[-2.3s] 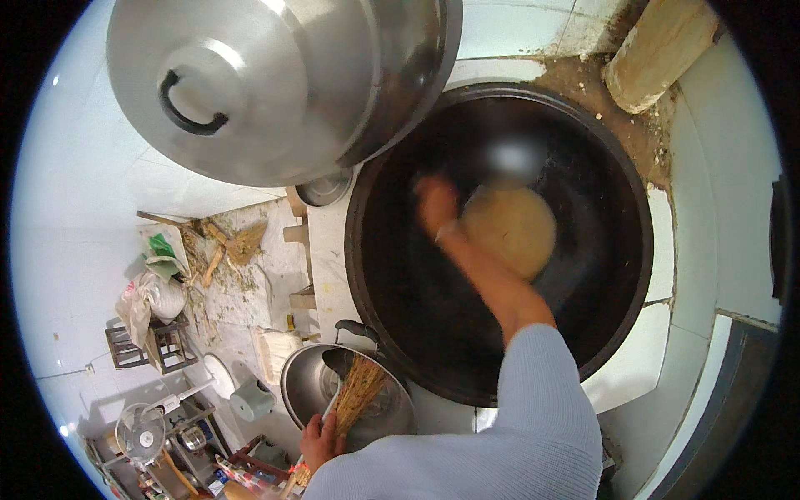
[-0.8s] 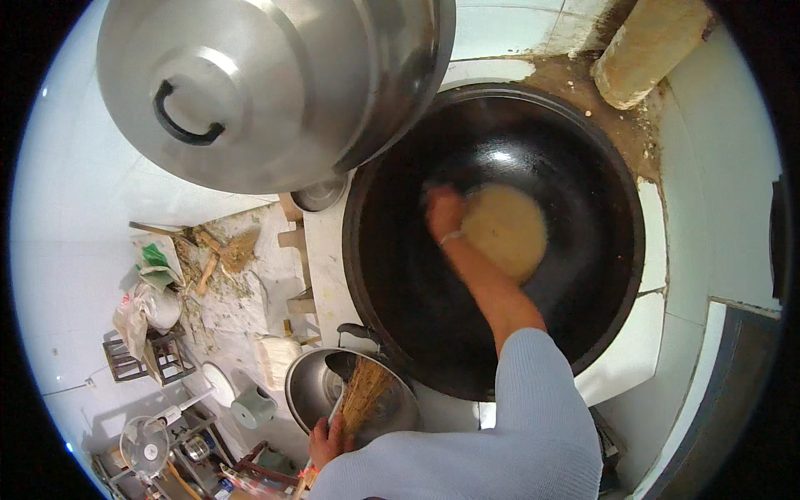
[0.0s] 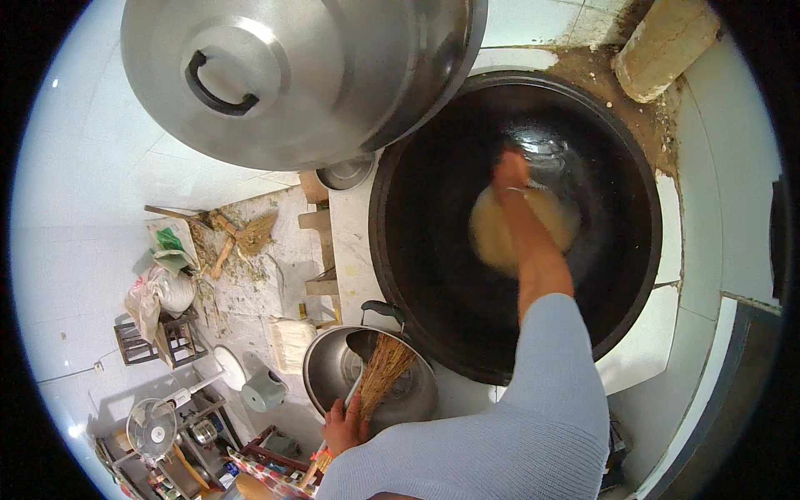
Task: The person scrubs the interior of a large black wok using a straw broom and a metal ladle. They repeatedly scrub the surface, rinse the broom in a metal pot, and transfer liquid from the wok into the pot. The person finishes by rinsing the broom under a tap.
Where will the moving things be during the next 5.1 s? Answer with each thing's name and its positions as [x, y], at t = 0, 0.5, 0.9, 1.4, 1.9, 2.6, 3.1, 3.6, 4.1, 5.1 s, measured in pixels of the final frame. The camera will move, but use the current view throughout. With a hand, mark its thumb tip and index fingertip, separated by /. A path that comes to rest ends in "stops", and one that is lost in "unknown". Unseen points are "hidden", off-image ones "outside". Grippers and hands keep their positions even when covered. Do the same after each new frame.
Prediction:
gray steel wool scourer: [511, 146] [596, 225] [434, 215] [571, 156] [420, 175] [558, 235] [586, 330] [569, 361] [532, 372] [468, 400]
straw hand broom: [368, 394] [374, 388] [367, 383] [365, 382] [367, 384] [379, 369] [370, 387] [369, 387] [347, 417] [412, 407]
left hand: [365, 421]/[355, 397] [368, 424]/[357, 399] [365, 422]/[351, 398] [360, 421]/[347, 395] [355, 418]/[346, 395] [369, 414]/[357, 386] [360, 446]/[341, 423] [336, 438]/[327, 430] [317, 473]/[308, 459] [373, 466]/[366, 450]
right hand: [502, 163]/[502, 159] [585, 248]/[583, 244] [436, 217]/[429, 207] [571, 166]/[571, 159] [435, 187]/[430, 177] [559, 262]/[560, 253] [591, 347]/[598, 337] [573, 392]/[580, 375] [541, 396]/[546, 382] [463, 427]/[472, 416]

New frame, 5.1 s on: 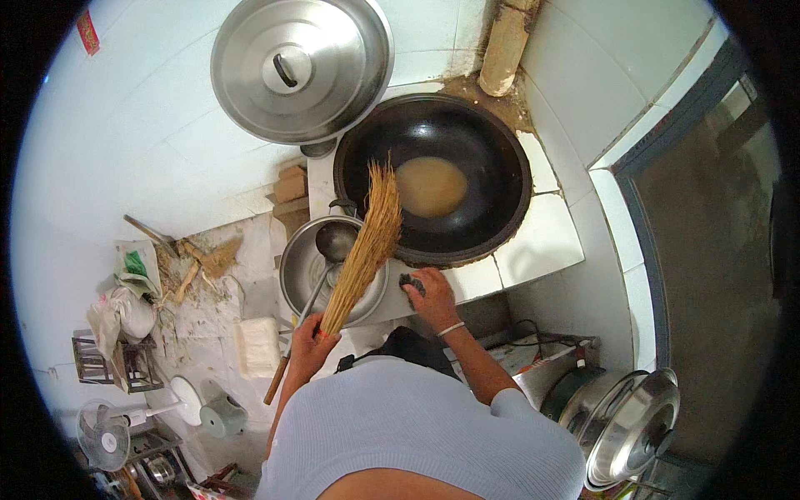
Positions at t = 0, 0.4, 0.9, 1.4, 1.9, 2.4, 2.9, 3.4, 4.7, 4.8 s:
straw hand broom: [366, 250] [421, 205] [451, 191] [415, 165] [463, 170] [446, 245] [466, 154] [445, 145] [479, 162] [487, 184]
left hand: [339, 336]/[332, 319] [387, 316]/[377, 282] [270, 346]/[255, 328] [259, 426]/[247, 420] [293, 426]/[287, 425] [304, 409]/[303, 410] [304, 427]/[301, 428] [308, 419]/[304, 419] [304, 407]/[301, 406] [306, 403]/[304, 402]
right hand: [410, 288]/[414, 274] [409, 256]/[409, 253] [455, 225]/[462, 209] [413, 194]/[419, 177] [494, 169]/[497, 166] [473, 248]/[462, 242] [457, 183]/[469, 177] [479, 177]/[468, 152] [512, 187]/[506, 172] [516, 211]/[514, 199]

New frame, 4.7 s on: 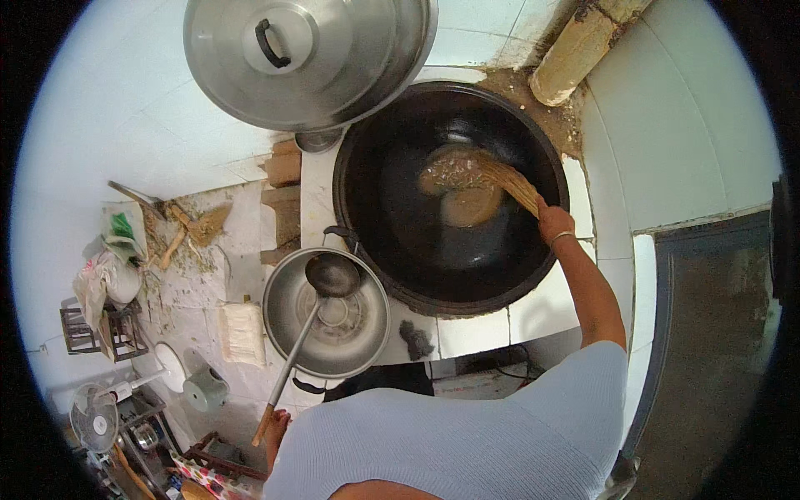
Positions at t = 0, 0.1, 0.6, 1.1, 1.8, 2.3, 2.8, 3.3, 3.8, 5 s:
straw hand broom: [512, 184] [516, 213] [421, 282] [465, 268] [407, 188] [514, 168] [470, 187] [470, 283] [477, 272] [533, 303]
long-handled metal ladle: [299, 343] [299, 343] [299, 343] [299, 343] [299, 343] [299, 343] [299, 343] [299, 343] [299, 343] [279, 375]
left hand: [287, 416]/[285, 413] [290, 412]/[288, 408] [292, 408]/[289, 404] [288, 410]/[285, 407] [279, 420]/[276, 416] [285, 419]/[283, 416] [286, 416]/[285, 415] [294, 394]/[293, 391] [291, 403]/[290, 401] [261, 428]/[263, 403]
right hand: [544, 223]/[541, 203] [542, 253]/[543, 237] [459, 303]/[450, 273] [499, 287]/[500, 279] [425, 223]/[423, 200] [532, 177]/[536, 187] [504, 195]/[497, 183] [501, 301]/[501, 292] [503, 309]/[507, 296] [364, 367]/[363, 355]

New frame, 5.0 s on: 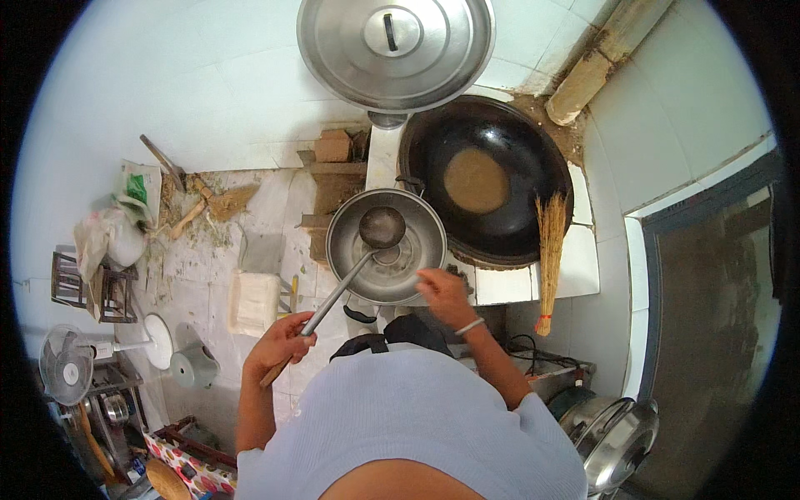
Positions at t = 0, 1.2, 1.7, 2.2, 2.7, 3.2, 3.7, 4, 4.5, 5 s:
straw hand broom: [550, 262] [550, 262] [550, 262] [552, 241] [493, 197] [505, 191] [506, 202] [495, 203] [498, 204] [496, 194]
long-handled metal ladle: [335, 295] [509, 218] [462, 214] [452, 200] [451, 192] [453, 190] [452, 199] [454, 202] [454, 202] [447, 205]
left hand: [312, 342]/[317, 318] [323, 307]/[317, 301] [468, 218]/[469, 231] [440, 216]/[434, 217] [441, 198]/[434, 199] [446, 197]/[430, 204] [440, 209]/[441, 208] [444, 214]/[443, 210] [443, 218]/[442, 215] [429, 225]/[440, 233]
right hand: [425, 285]/[424, 275] [504, 222]/[503, 226] [475, 223]/[468, 221] [546, 286]/[565, 267] [502, 203]/[501, 203] [517, 206]/[510, 196] [512, 221]/[509, 208] [506, 222]/[503, 215] [506, 221]/[504, 218] [508, 217]/[505, 202]

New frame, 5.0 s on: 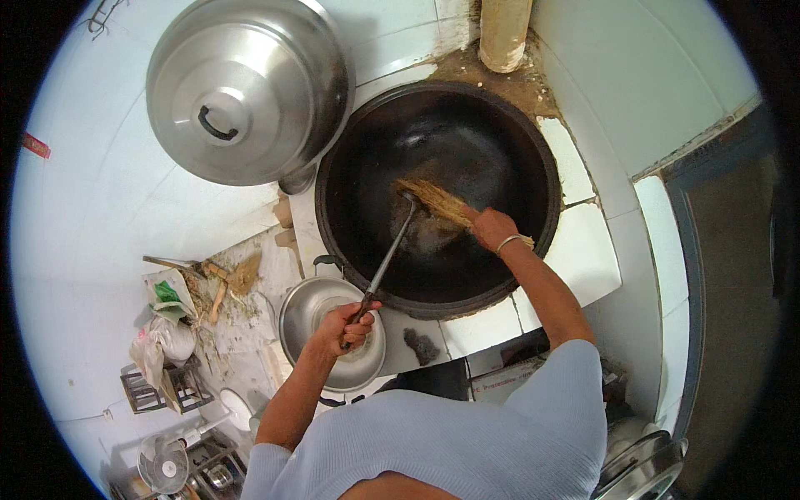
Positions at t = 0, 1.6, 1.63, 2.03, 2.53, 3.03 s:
straw hand broom: [452, 207] [513, 238] [522, 235] [551, 252] [545, 282] [545, 282]
long-handled metal ladle: [389, 256] [361, 282] [360, 283] [359, 305] [433, 260] [463, 229]
left hand: [360, 304]/[377, 306] [331, 366]/[340, 358] [331, 366]/[339, 358] [337, 381]/[330, 362] [390, 370]/[389, 349] [312, 423]/[315, 426]
right hand: [478, 229]/[471, 210] [543, 276]/[547, 250] [548, 277]/[553, 250] [551, 303]/[565, 280] [432, 273]/[432, 279] [462, 242]/[464, 249]

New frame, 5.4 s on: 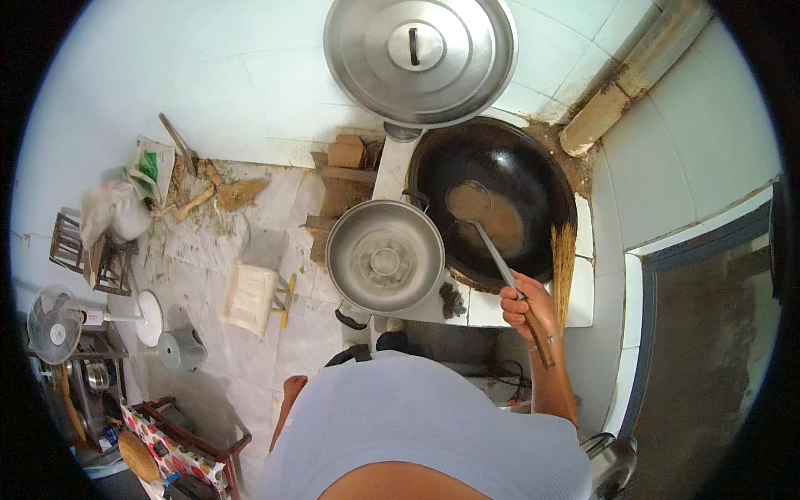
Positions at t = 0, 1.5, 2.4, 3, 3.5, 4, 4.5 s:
long-handled metal ladle: [496, 259] [520, 239] [491, 248] [459, 291] [472, 273] [524, 236] [482, 239]
right hand: [518, 279]/[504, 269] [515, 251]/[513, 250] [505, 259]/[498, 256] [481, 341]/[477, 312] [498, 334]/[499, 302] [514, 247]/[515, 246] [491, 245]/[489, 251]

